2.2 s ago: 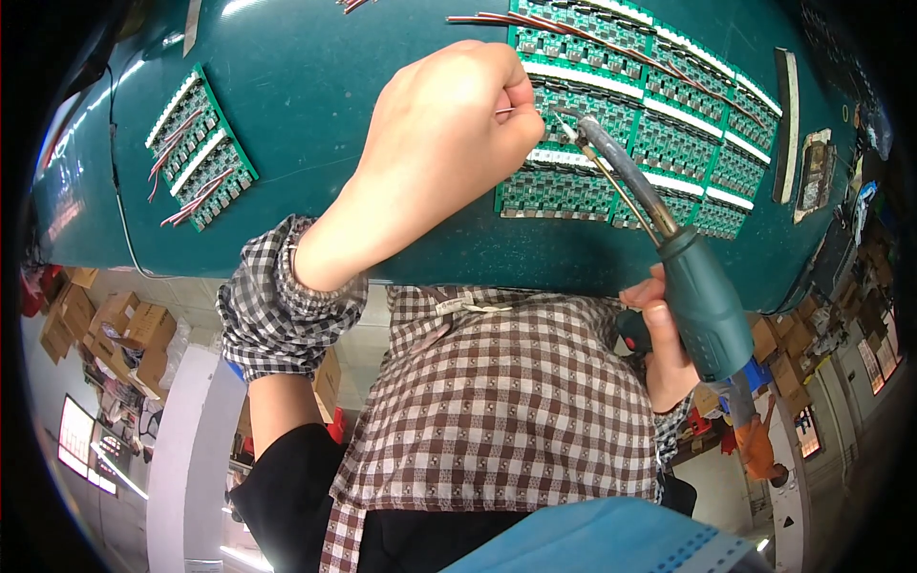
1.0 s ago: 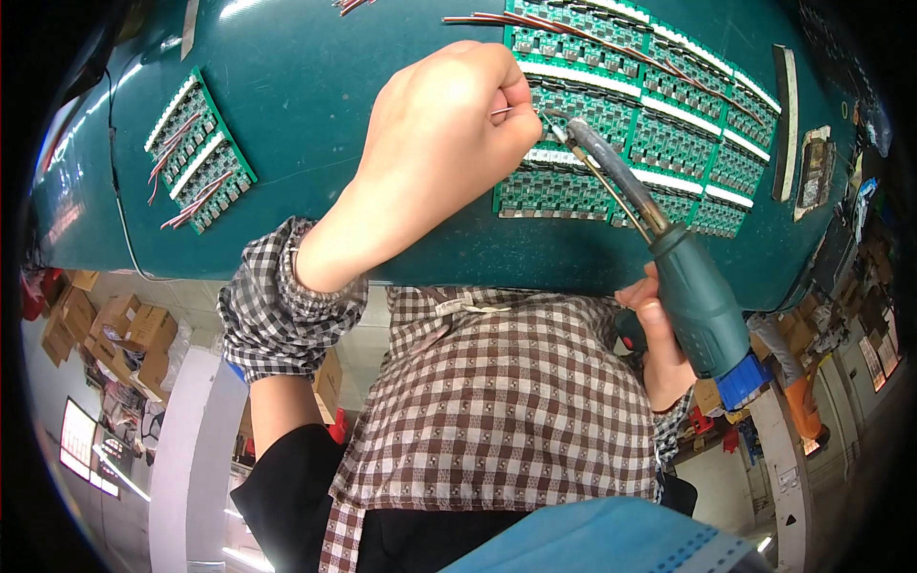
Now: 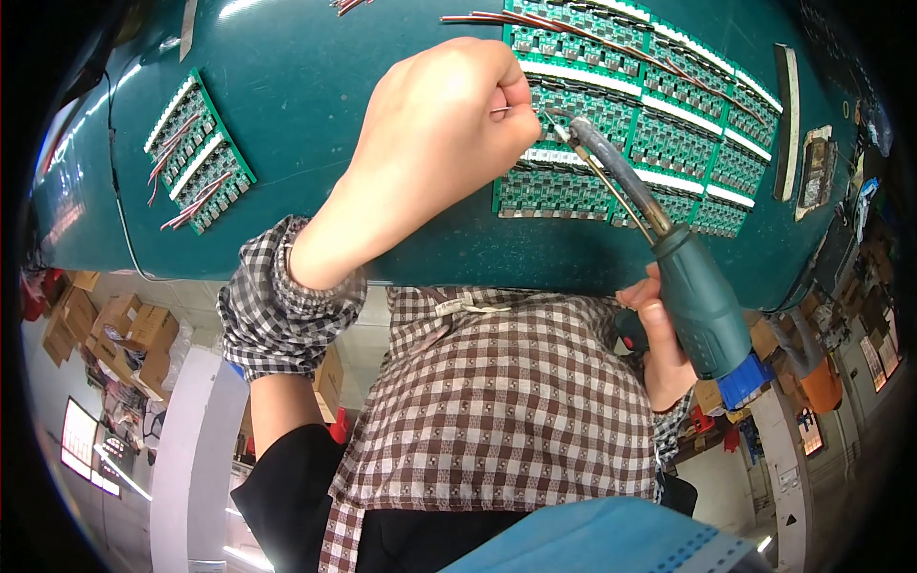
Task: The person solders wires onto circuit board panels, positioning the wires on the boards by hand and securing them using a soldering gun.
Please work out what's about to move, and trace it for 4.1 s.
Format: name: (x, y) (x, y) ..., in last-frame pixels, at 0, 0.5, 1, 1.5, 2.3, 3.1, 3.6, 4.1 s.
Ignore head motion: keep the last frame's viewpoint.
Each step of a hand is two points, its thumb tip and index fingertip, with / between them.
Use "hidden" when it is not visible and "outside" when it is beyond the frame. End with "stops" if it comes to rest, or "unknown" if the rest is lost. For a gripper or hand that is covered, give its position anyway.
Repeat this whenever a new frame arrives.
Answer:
right hand: (637, 302)/(655, 260) (634, 302)/(652, 261) (636, 298)/(653, 259) (628, 301)/(643, 275) (640, 304)/(654, 260) (634, 301)/(650, 262) (627, 306)/(644, 272) (628, 306)/(644, 272)

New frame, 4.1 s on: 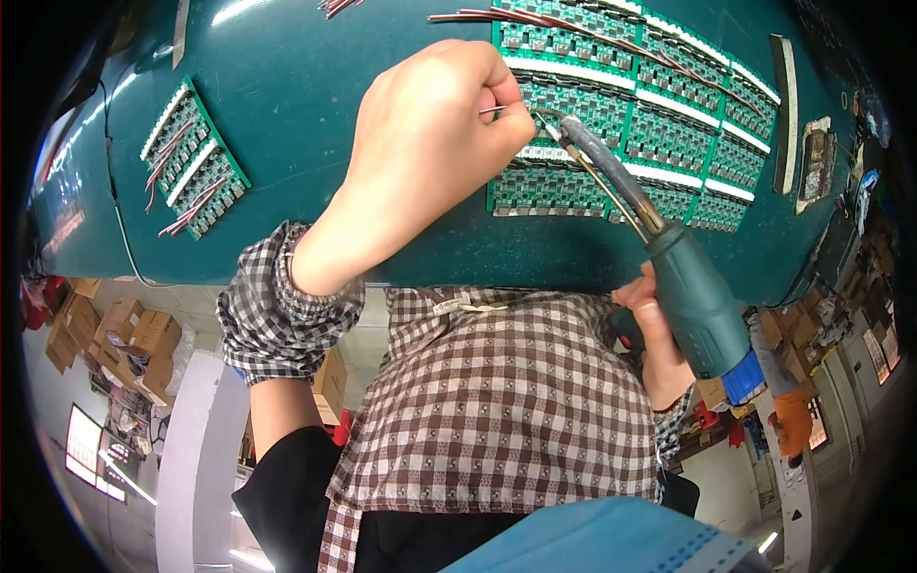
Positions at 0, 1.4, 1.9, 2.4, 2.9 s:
green soldering gun: (676, 255) (730, 257) (731, 256) (738, 263) (728, 269)
short red, white and black wire: hidden (369, 8) (405, 21) (468, 81) (511, 106)
left hand: (507, 111)/(494, 105) (353, 21)/(339, 16) (383, 32)/(366, 27) (463, 81)/(454, 67) (519, 103)/(511, 95)
right hand: (626, 303)/(642, 268) (703, 301)/(699, 254) (708, 298)/(699, 253) (707, 304)/(706, 259) (701, 305)/(699, 259)

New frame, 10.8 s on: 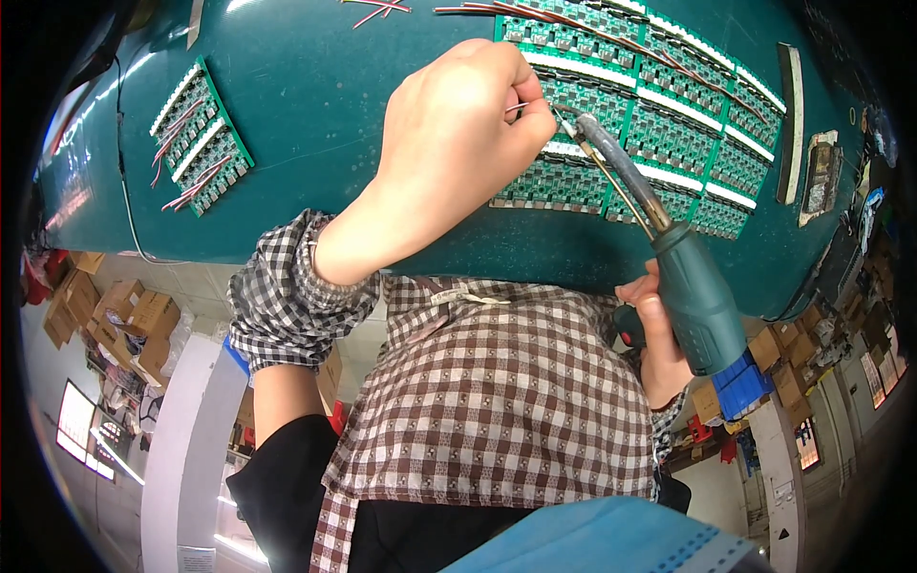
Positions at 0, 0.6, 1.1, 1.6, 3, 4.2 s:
green soldering gun: (681, 256) (684, 260) (716, 264) (746, 277) (737, 261) (738, 273)
left hand: (530, 105)/(518, 100) (527, 107)/(517, 96) (531, 106)/(521, 95) (605, 112)/(612, 103) (376, 10)/(362, 2) (527, 99)/(535, 94)
right hand: (636, 296)/(654, 260) (641, 297)/(658, 260) (680, 297)/(682, 257) (727, 327)/(702, 264) (720, 304)/(705, 253) (720, 313)/(708, 259)

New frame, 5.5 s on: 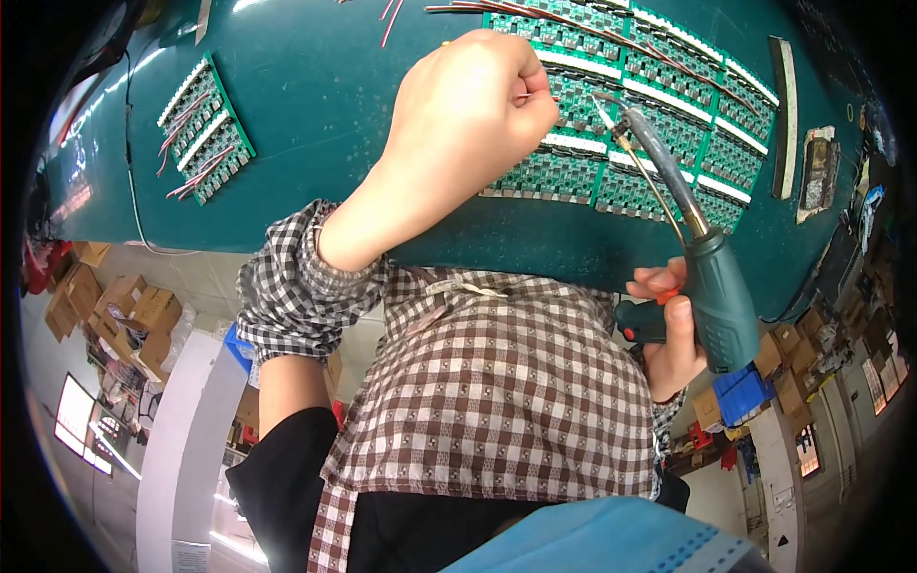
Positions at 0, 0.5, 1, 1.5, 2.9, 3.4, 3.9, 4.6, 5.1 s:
green soldering gun: (711, 261) (698, 258) (690, 251) stops
right hand: (679, 298)/(681, 254) (662, 294)/(669, 254) (652, 288)/(661, 251) stops

